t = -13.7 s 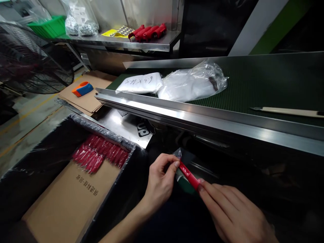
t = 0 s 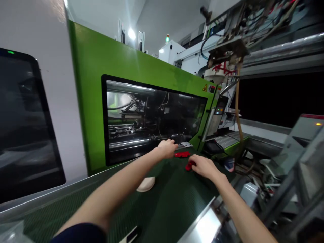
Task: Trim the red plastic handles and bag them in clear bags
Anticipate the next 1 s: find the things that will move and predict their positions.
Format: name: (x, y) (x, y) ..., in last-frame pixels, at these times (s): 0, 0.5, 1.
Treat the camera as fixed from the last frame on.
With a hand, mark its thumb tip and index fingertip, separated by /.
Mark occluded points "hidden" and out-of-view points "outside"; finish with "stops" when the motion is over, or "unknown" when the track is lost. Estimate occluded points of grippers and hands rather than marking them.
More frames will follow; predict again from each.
red plastic handle: (182, 155) (182, 145) (123, 192)
red plastic handle: (190, 165) (194, 168) (169, 167)
left hand: (176, 153)/(176, 148) (185, 147)/(183, 148) (108, 196)/(122, 193)
right hand: (189, 166)/(189, 163) (196, 171)/(193, 168) (162, 166)/(168, 155)

